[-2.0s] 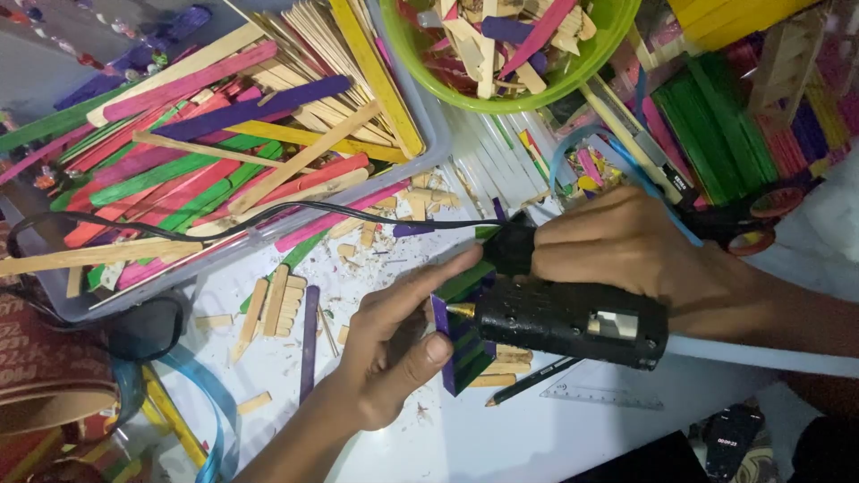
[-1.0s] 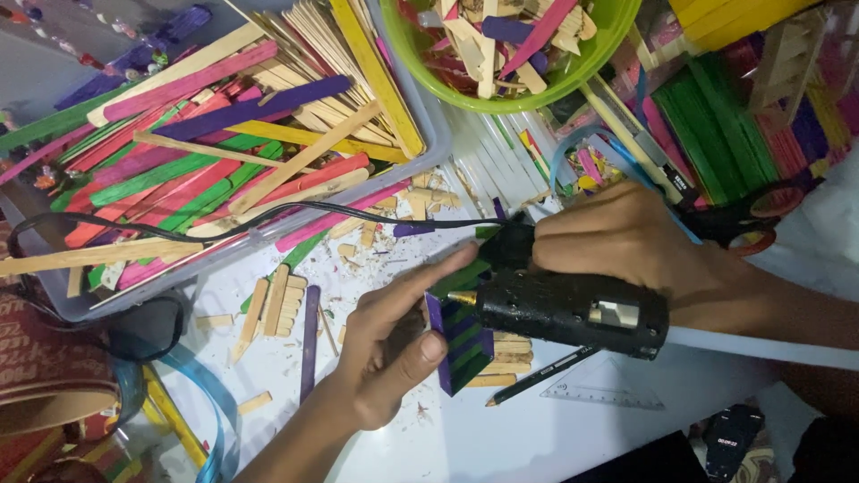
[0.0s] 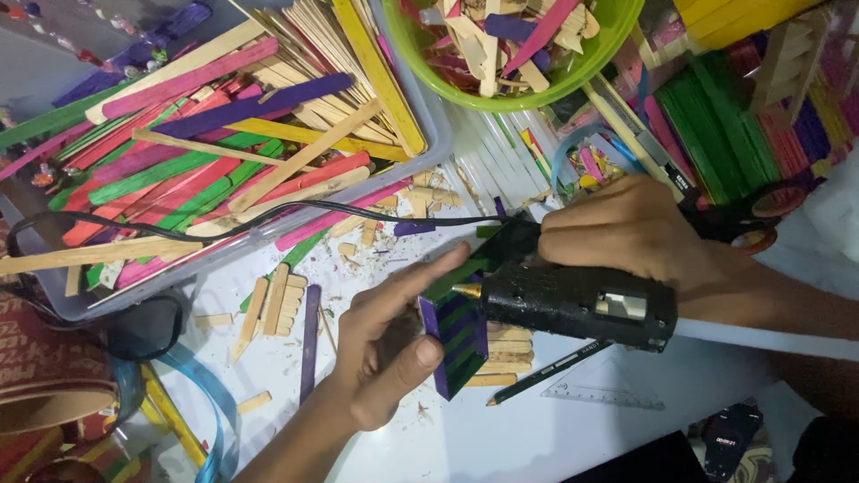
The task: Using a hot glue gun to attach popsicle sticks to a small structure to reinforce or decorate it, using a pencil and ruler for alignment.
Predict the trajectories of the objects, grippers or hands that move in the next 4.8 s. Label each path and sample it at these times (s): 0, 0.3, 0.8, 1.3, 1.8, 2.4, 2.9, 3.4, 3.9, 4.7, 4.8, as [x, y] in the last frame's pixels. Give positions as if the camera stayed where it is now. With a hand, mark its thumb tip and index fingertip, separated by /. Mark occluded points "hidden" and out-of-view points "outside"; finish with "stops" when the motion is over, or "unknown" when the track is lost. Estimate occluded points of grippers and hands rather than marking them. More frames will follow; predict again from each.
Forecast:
black hot glue gun: [572, 303] [572, 301] [572, 300] [574, 296] [576, 294] [576, 289] [575, 284] [574, 281] [572, 281] stops
green and purple striped popsicle-stick box: [454, 334] [451, 334] [448, 333] [444, 334] [442, 333] [439, 333] [434, 332] stops
left hand: [436, 341]/[455, 255] [432, 343]/[454, 252] [428, 344]/[447, 251] [425, 345]/[444, 254] [423, 348]/[447, 252] [418, 347]/[443, 250] [414, 348]/[439, 248] [414, 345]/[435, 247] [409, 345]/[432, 245] stops
right hand: [539, 271]/[576, 273] [549, 271]/[581, 268] [541, 262]/[571, 267] [547, 269]/[572, 262] [551, 275]/[561, 262] [554, 294]/[570, 260] [578, 319]/[568, 255] [558, 297]/[581, 254] [544, 289]/[572, 255] [544, 259]/[580, 253] [543, 268]/[577, 258]

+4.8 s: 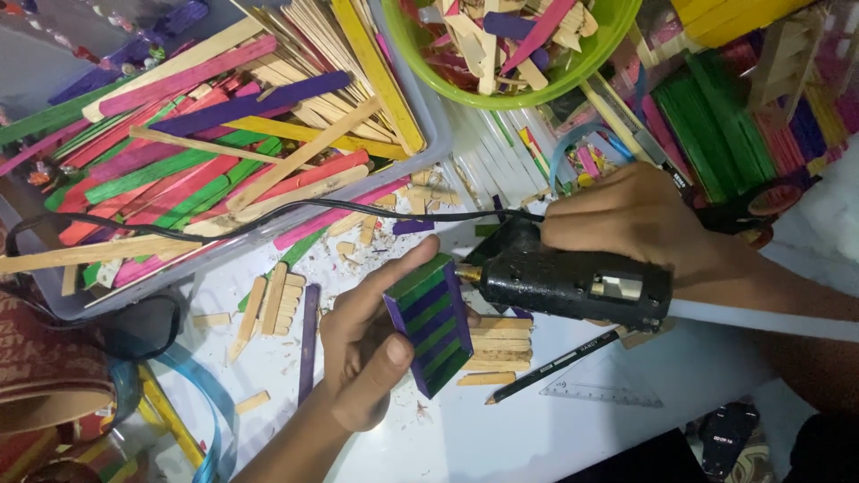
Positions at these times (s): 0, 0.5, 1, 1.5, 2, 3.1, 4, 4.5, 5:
black hot glue gun: [569, 286] [572, 278] [572, 279] [571, 284] [573, 282] [575, 284] [517, 203] [388, 186] [413, 177]
green and purple striped popsicle-stick box: [429, 325] [430, 325] [429, 326] [426, 326] [428, 329] [436, 330] [425, 353] [437, 376] [435, 368]
left hand: [406, 341]/[428, 244] [406, 342]/[431, 243] [403, 340]/[429, 242] [396, 335]/[426, 239] [395, 331]/[429, 241] [405, 330]/[438, 246] [386, 368]/[431, 284] [396, 401]/[443, 327] [398, 385]/[445, 315]
right hand: [542, 266]/[576, 256] [557, 299]/[570, 255] [550, 288]/[570, 251] [548, 290]/[567, 258] [564, 309]/[571, 256] [549, 294]/[569, 256] [515, 235]/[512, 165] [423, 236]/[418, 206] [487, 266]/[459, 217]

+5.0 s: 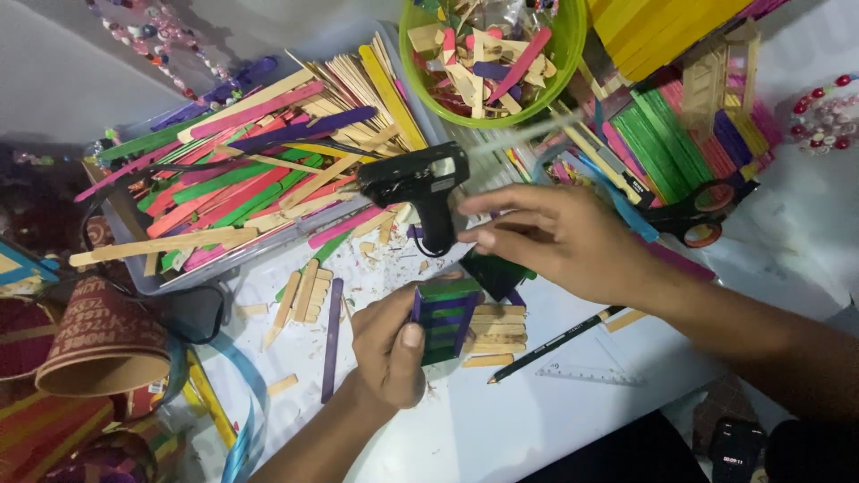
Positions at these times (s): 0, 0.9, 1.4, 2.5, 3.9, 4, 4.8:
green and purple striped popsicle-stick box: [444, 322] [421, 304] [432, 301] [473, 302] [483, 300] stops
green popsicle stick: [502, 271] [502, 271] hidden [525, 275] [484, 250] stops
left hand: [415, 328]/[451, 285] [395, 309]/[421, 254] [407, 310]/[411, 242] [446, 301]/[459, 256] [449, 294]/[454, 251] stops
right hand: [483, 241]/[460, 207] [689, 215]/[696, 170] [516, 266]/[517, 270] [554, 258]/[546, 245] [501, 264]/[488, 237] [503, 266]/[487, 239] [499, 267]/[482, 243]

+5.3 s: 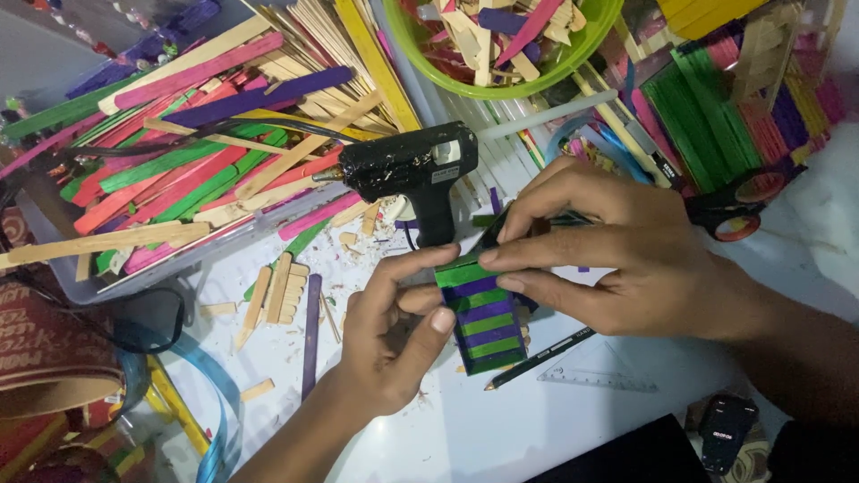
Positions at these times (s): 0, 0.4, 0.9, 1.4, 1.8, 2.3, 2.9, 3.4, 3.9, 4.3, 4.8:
green popsicle stick: [482, 266] [481, 264] [490, 268] [505, 264] [507, 264] [502, 272] [503, 273] [504, 268] [500, 272] [487, 295] [501, 272]
left hand: [445, 312]/[451, 255] [446, 309]/[454, 257] [459, 313]/[456, 252] [467, 317]/[459, 264] [452, 314]/[454, 264] [452, 308]/[454, 277] [450, 308]/[454, 284] [458, 308]/[457, 278] [461, 312]/[462, 286] [464, 317]/[466, 289] [444, 301]/[453, 285]
right hand: [503, 279]/[485, 258] [506, 273]/[486, 259] [496, 282]/[479, 270] [491, 285]/[475, 276] [495, 286]/[476, 280] [496, 296]/[475, 287] [491, 300]/[476, 289] [492, 301]/[481, 285] [490, 307]/[481, 296] [496, 310]/[485, 289] [508, 297]/[494, 258]

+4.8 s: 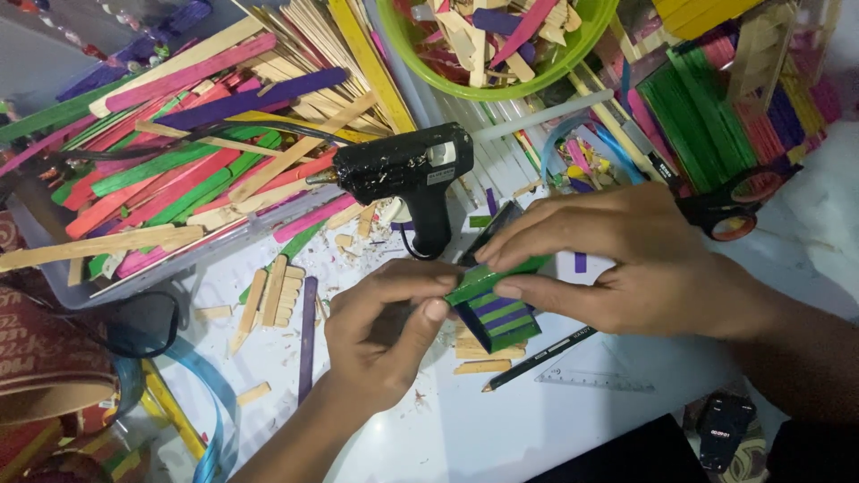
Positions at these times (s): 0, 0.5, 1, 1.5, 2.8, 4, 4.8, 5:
green and purple striped popsicle-stick box: [495, 314] [495, 314] [492, 306] [480, 315] [474, 320] [459, 287] [473, 290] [467, 295]
green popsicle stick: [497, 274] [499, 274] [493, 263] [489, 273] [492, 286] [497, 314] [498, 321] [494, 325]
left hand: [439, 304]/[449, 287] [442, 302]/[452, 287] [432, 296]/[449, 280] [424, 291]/[444, 280] [469, 319]/[455, 280] [464, 346]/[449, 321] [461, 348]/[456, 323] [471, 350]/[454, 312]
right hand: [504, 298]/[489, 260] [502, 292]/[493, 263] [516, 269]/[504, 224] [742, 97]/[742, 74] [483, 311]/[481, 286] [568, 229]/[558, 231] [495, 346]/[482, 286] [493, 336]/[481, 301]

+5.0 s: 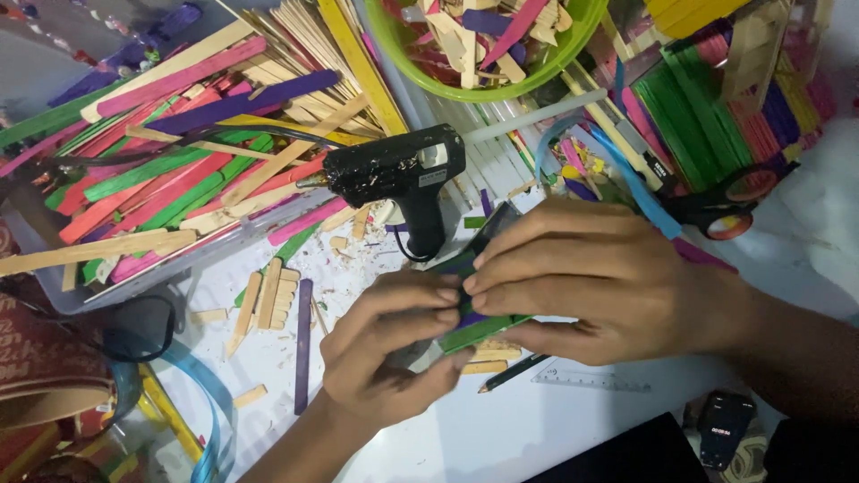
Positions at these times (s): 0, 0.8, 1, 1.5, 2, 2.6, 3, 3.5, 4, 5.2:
green and purple striped popsicle-stick box: [460, 298] [455, 297] [454, 297] [447, 293] [451, 294] [445, 322] [443, 334] [441, 322] [459, 332] [464, 331]
green popsicle stick: [487, 327] [469, 319] [468, 318] [476, 302] [477, 315] [475, 306] [473, 314] [457, 301] [456, 303] [476, 306]
left hand: [464, 352]/[447, 314] [465, 339]/[445, 316] [468, 338]/[446, 314] [463, 336]/[439, 312] [468, 338]/[448, 321] [455, 336]/[438, 307] [461, 341]/[441, 314] [432, 322]/[416, 300] [448, 322]/[419, 288] [448, 325]/[416, 299]
right hand: [486, 338]/[474, 304] [482, 325]/[479, 307] [488, 320]/[480, 311] [526, 269]/[526, 259] [495, 311]/[489, 289] [488, 316]/[496, 304] [489, 308]/[487, 304] [565, 205]/[547, 189] [483, 314]/[458, 304] [495, 327]/[493, 315]

